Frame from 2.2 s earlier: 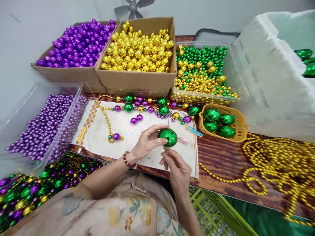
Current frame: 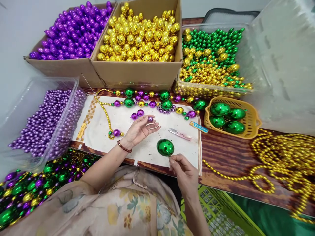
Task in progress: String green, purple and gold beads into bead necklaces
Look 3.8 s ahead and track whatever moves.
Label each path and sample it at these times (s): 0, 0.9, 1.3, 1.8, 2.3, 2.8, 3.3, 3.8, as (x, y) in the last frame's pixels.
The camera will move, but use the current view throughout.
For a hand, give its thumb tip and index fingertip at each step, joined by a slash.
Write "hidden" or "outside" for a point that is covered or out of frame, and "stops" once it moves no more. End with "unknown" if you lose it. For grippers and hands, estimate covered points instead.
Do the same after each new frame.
large green bead: (165, 147) (158, 140) (162, 155) (150, 146) (140, 139) (132, 133) stops
long threaded needle: (159, 134) (161, 128) (205, 145) (220, 144) (218, 140) (216, 138) (204, 140) (183, 134)
small lilac bead: (150, 119) hidden hidden hidden hidden (139, 139) stops
medium gold bead: hidden hidden hidden hidden hidden hidden (167, 21) (173, 104)
left hand: (150, 117)/(152, 117) (163, 124)/(166, 129) (177, 150)/(175, 154) (161, 147)/(159, 149) (137, 140)/(135, 138) (166, 49)/(166, 49) (174, 30)/(174, 28) (177, 104)/(176, 98)
right hand: (170, 158)/(170, 162) (161, 150)/(161, 152) (196, 142)/(196, 146) (210, 147)/(210, 147) unknown

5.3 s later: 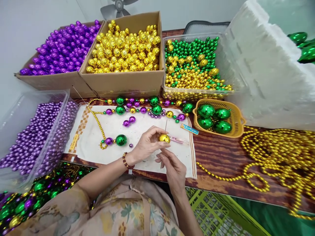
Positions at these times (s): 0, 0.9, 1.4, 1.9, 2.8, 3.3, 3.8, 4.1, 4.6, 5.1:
long threaded needle: (165, 128) (163, 136) (164, 136) (163, 136) (182, 138) (173, 140) (160, 140) (159, 140) (155, 136) (154, 137)
medium gold bead: (164, 140) (164, 147) (165, 147) (165, 147) (182, 150) (174, 151) (164, 153) (163, 151) (159, 149) (158, 152)
medium purple bead: (126, 123) (126, 123) (126, 123) (126, 123) (126, 123) (126, 123) (126, 123) (126, 123) (127, 122) (146, 124)
small lilac bead: hidden hidden hidden (153, 118) (155, 124) stops
small green bead: hidden hidden hidden hidden hidden (164, 120) (153, 122) (158, 136) (157, 141) (156, 145)
left hand: (171, 145)/(168, 135) (134, 120)/(134, 115) (151, 118)/(151, 117) (153, 118)/(152, 117) (178, 124)/(178, 123) (163, 118)/(167, 118) (153, 119)/(157, 120) (156, 129)/(158, 127) (129, 125)/(129, 120) (145, 129)/(149, 119)
right hand: (162, 154)/(159, 149) (165, 154)/(164, 155) (166, 154)/(164, 155) (167, 155)/(165, 156) (182, 158)/(179, 159) (176, 160)/(174, 161) (167, 162)/(166, 164) (165, 159)/(164, 160) (161, 157)/(159, 158) (162, 160)/(159, 162)

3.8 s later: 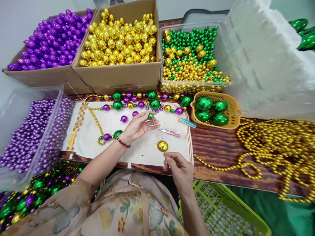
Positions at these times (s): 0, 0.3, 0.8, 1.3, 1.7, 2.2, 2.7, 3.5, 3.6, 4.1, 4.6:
long threaded needle: (158, 134) (157, 134) (153, 130) (152, 131) (150, 133) (150, 132) (155, 132) (157, 136) (158, 136) (158, 120) (170, 123)
medium gold bead: (162, 146) (161, 144) (157, 142) (157, 146) (155, 147) (155, 147) (157, 145) (157, 144) (157, 144) (158, 144) (173, 145)
medium purple bead: (124, 119) (124, 119) (125, 118) (143, 118) (145, 113) (145, 112) (153, 121) (155, 126) (156, 129) (159, 129) (171, 133)
small green bead: (151, 116) (156, 130) (155, 136) (155, 139) (152, 140) (152, 140) (156, 138) (156, 138) (157, 139) (158, 138) (172, 140)
left hand: (151, 113)/(154, 113) (154, 123)/(156, 121) (127, 120)/(127, 115) (143, 123)/(146, 113) (142, 112)/(143, 107) (141, 110)/(144, 107) (150, 119)/(151, 113) (153, 130)/(153, 119) (156, 132)/(155, 121) (160, 128)/(158, 121) (176, 111)/(180, 108)
right hand: (166, 155)/(164, 157) (164, 152)/(162, 154) (159, 151)/(158, 152) (160, 154)/(157, 155) (158, 155)/(155, 157) (158, 154)/(155, 156) (159, 152)/(156, 154) (157, 148)/(154, 150) (156, 149)/(154, 151) (158, 149)/(159, 153) (175, 148)/(172, 150)

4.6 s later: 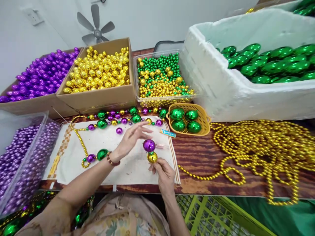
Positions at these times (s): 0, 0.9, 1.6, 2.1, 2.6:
long threaded needle: (148, 136) (148, 130) (129, 136) (136, 165) (150, 150)
medium gold bead: (152, 157) (153, 152) (139, 161) (135, 158) (130, 165)
medium purple bead: (149, 146) (149, 137) (132, 143) (127, 141) (142, 154)
small green bead: (151, 153) (151, 145) (136, 153) (132, 149) (135, 160)
small gold bead: hidden hidden (121, 130) (126, 133) (147, 149)
left hand: (143, 125)/(150, 122) (153, 100)/(155, 98) (119, 128)/(124, 128) (123, 132)/(126, 132) (149, 146)/(151, 151)
right hand: (154, 161)/(152, 163) (155, 160)/(153, 162) (142, 168)/(142, 172) (135, 165)/(136, 170) (150, 147)/(151, 146)

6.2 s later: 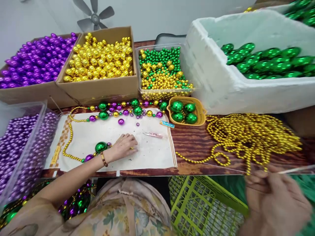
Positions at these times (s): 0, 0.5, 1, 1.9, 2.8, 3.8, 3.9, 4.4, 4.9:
long threaded needle: hidden (206, 143) (193, 139) (158, 140) (146, 141) (149, 144) (147, 143) (146, 142) (143, 141)
large green bead: hidden (179, 105) (178, 124) (146, 128) (139, 119) (142, 129) (140, 128) (141, 128) (137, 120)
left hand: (137, 147)/(136, 145) (186, 102)/(173, 101) (179, 131)/(183, 117) (146, 133)/(146, 120) (135, 118)/(137, 110) (137, 133)/(139, 118) (135, 131)/(138, 117) (136, 132)/(138, 117) (132, 120)/(135, 111)

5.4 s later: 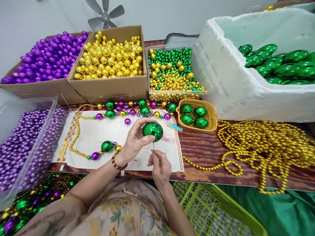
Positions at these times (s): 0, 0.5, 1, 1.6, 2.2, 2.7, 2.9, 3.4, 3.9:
long threaded needle: (154, 146) (152, 145) (153, 147) (153, 145) (151, 143) (152, 143) (150, 141) (152, 142) (148, 141)
large green bead: (153, 132) (150, 128) (152, 127) (152, 128) (150, 125) (151, 126) (150, 122) (149, 116) (149, 116)
left hand: (152, 137)/(153, 122) (148, 126)/(151, 117) (151, 125)/(153, 118) (155, 129)/(152, 120) (151, 120)/(146, 118) (151, 125)/(148, 118) (149, 122)/(149, 113) (146, 112)/(149, 107) (144, 111)/(149, 106)

